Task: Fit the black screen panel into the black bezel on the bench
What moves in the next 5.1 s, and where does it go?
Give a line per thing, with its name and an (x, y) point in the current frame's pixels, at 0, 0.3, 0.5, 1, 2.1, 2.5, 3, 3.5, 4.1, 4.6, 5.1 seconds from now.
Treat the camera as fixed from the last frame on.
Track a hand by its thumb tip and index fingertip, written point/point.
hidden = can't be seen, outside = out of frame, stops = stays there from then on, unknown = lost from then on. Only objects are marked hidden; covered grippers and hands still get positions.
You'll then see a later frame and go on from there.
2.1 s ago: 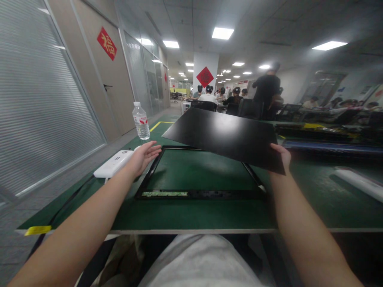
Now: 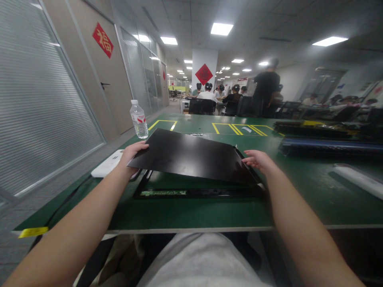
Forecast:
black screen panel: (193, 156) (194, 157) (195, 158) (196, 159) (198, 160) (198, 160) (198, 161) (199, 163) stops

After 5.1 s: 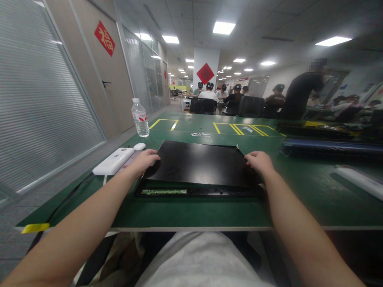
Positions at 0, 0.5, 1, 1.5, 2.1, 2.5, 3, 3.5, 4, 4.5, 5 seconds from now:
left hand: (161, 158)/(161, 155) (161, 158)/(161, 155) (161, 158)/(162, 155) (162, 159)/(163, 155) (162, 158)/(163, 154) (164, 158)/(165, 155) (163, 158)/(164, 156) (164, 156)/(161, 153) (162, 160)/(160, 160) (162, 165)/(157, 165) (161, 163)/(158, 166)
right hand: (246, 158)/(245, 160) (246, 158)/(244, 161) (246, 158)/(244, 160) (246, 158)/(244, 160) (247, 161)/(244, 160) (247, 164)/(245, 163) (247, 166)/(247, 167) stops

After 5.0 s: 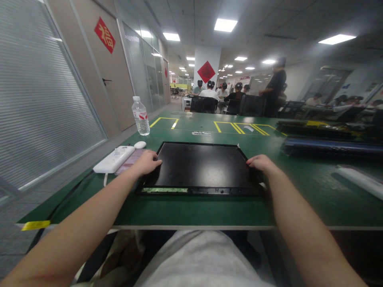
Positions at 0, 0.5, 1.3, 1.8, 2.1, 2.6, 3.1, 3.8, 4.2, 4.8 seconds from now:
left hand: (162, 161)/(158, 164) (161, 161)/(160, 163) (165, 176)/(170, 162) (155, 186)/(168, 164) (155, 186)/(170, 162) (155, 184)/(172, 162) (159, 181)/(170, 163) (154, 164)/(162, 163) stops
right hand: (250, 167)/(246, 164) (250, 167)/(245, 164) (249, 165)/(241, 158) (245, 167)/(235, 162) (244, 167)/(235, 162) (243, 167)/(235, 163) (243, 165)/(236, 162) (250, 164)/(246, 163) stops

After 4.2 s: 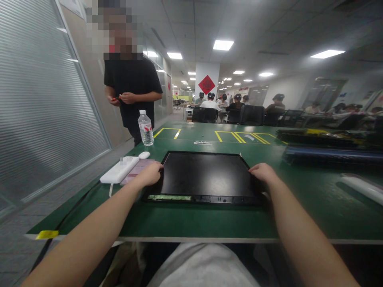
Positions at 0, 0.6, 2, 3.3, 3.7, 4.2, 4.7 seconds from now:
left hand: (156, 173)/(166, 170) (157, 172)/(165, 169) (170, 168)/(170, 160) (173, 170)/(172, 162) (173, 171)/(172, 164) (172, 168)/(169, 161) (169, 163)/(168, 155)

